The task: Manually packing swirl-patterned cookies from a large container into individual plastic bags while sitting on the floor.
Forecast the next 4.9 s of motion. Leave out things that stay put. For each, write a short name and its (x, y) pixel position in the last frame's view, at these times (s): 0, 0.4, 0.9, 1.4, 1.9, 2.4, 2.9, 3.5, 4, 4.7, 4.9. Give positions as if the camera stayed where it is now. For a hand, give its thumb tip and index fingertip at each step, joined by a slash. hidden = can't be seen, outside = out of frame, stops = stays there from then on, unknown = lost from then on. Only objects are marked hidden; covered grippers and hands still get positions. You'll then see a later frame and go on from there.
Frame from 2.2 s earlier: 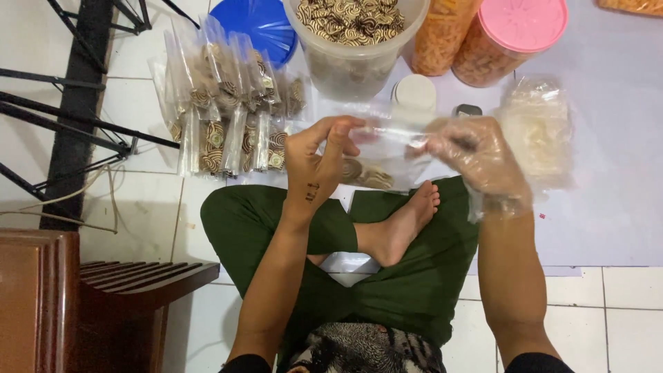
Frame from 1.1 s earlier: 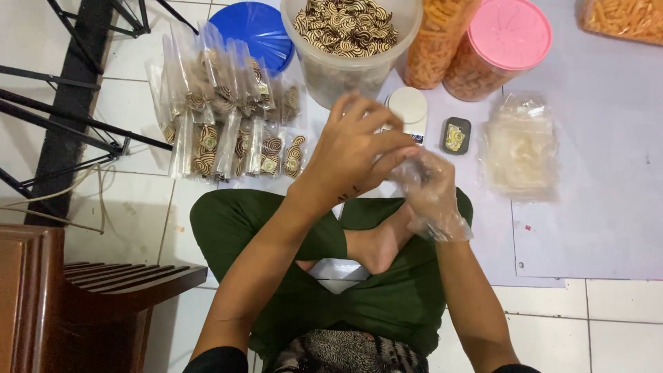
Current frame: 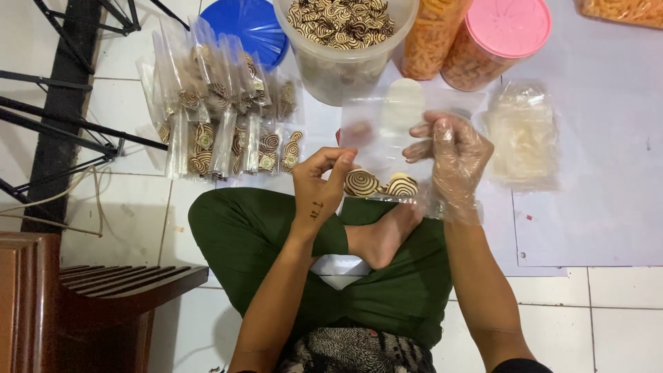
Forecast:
clear plastic bag with swirl cookies: (385, 150) (375, 133) (378, 136) (388, 153) (388, 164) (384, 167) (378, 172) (378, 172) (378, 168) stops
left hand: (351, 155)/(356, 153) (323, 139)/(336, 136) (353, 130)/(348, 118) (364, 145)/(371, 143) (362, 154)/(367, 143) (348, 154)/(366, 150) (349, 168)/(358, 158) (343, 152)/(356, 148) (349, 161)/(356, 151) (350, 150)/(359, 138) (346, 148)/(360, 137)
right hand: (444, 123)/(431, 119) (390, 185)/(386, 140) (358, 179)/(365, 168) (454, 156)/(450, 108) (421, 163)/(417, 149) (422, 159)/(415, 153) (419, 165)/(416, 154) (416, 158)/(412, 150) (410, 165)/(414, 153) (408, 167)/(413, 140) (417, 149)/(415, 136)

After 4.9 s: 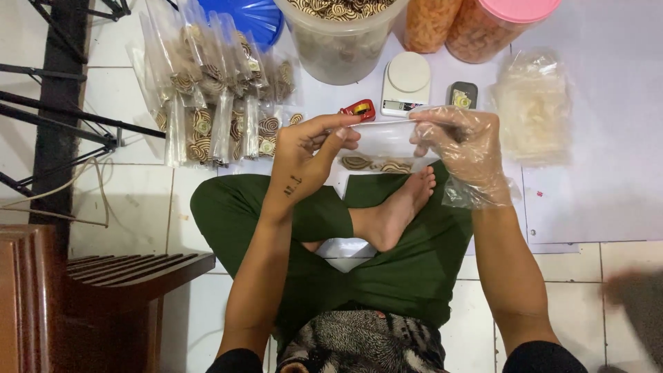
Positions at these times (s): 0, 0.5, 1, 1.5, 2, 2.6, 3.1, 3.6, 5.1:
left hand: (344, 129)/(358, 117) (348, 128)/(352, 118) (349, 128)/(356, 117) (343, 142)/(357, 134) (341, 126)/(350, 121) (342, 125)/(347, 112) (335, 121)/(348, 123) (344, 122)/(346, 108) (341, 125)/(346, 113)
right hand: (418, 129)/(415, 115) (423, 124)/(418, 113) (421, 126)/(415, 112) (420, 141)/(418, 132) (418, 125)/(416, 115) (419, 123)/(422, 103) (426, 122)/(423, 118) (419, 124)/(419, 117) (420, 128)/(425, 116)

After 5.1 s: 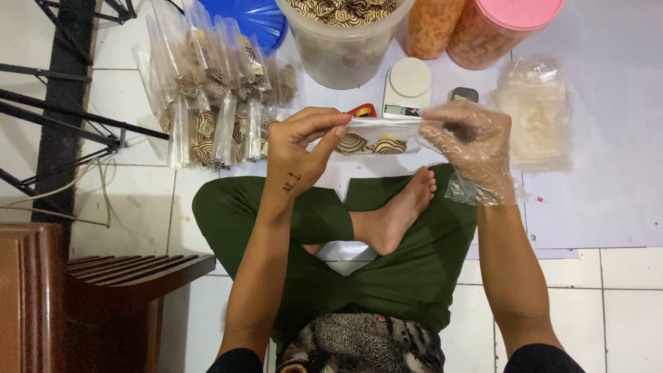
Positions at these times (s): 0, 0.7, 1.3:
clear plastic bag with swirl cookies: (379, 137) (379, 137) (375, 151)
left hand: (343, 125)/(349, 113) (339, 124)/(353, 118) (360, 141)/(363, 121)
right hand: (422, 130)/(426, 117) (426, 132)/(428, 124) (397, 144)/(388, 135)

